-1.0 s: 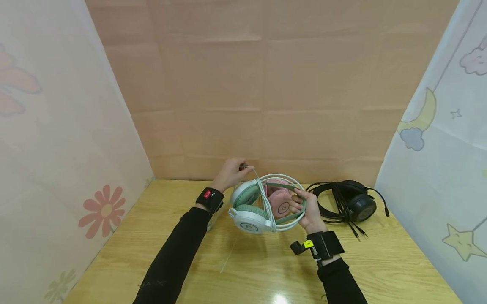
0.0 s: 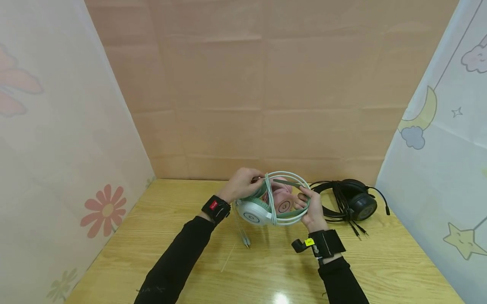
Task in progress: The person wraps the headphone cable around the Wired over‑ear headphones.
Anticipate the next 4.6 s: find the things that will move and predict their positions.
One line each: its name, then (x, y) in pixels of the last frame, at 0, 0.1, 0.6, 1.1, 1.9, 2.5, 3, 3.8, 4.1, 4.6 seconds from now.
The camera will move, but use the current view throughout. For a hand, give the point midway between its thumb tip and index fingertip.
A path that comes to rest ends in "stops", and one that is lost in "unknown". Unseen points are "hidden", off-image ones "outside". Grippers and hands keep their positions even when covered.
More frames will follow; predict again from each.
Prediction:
mint green and white wired headphones: (272, 199) (272, 199) (274, 196) (275, 196) (277, 196) (277, 195) (277, 194) (278, 192) stops
left hand: (269, 180) (269, 182) (271, 187) (271, 190) (278, 205) (278, 207) (277, 210) (280, 220) (279, 223) (276, 231)

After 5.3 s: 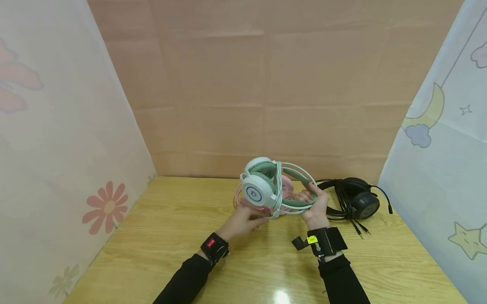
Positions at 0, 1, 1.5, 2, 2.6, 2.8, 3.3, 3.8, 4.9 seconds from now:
mint green and white wired headphones: (277, 187) (265, 195) (260, 199) (257, 202) (250, 204) (247, 206) (237, 207) (222, 213) (203, 211)
right hand: (314, 183) (301, 188) (296, 191) (294, 193) (286, 197) (281, 198) (266, 200) (252, 205) (230, 205)

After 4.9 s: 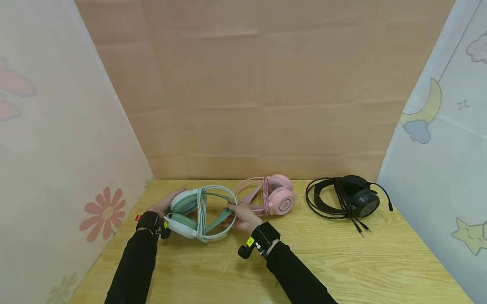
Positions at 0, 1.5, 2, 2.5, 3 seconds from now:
mint green and white wired headphones: (202, 214) (204, 214) (204, 214) (198, 205) (190, 199)
left hand: (190, 197) (207, 211) (209, 232) (202, 225) (195, 217)

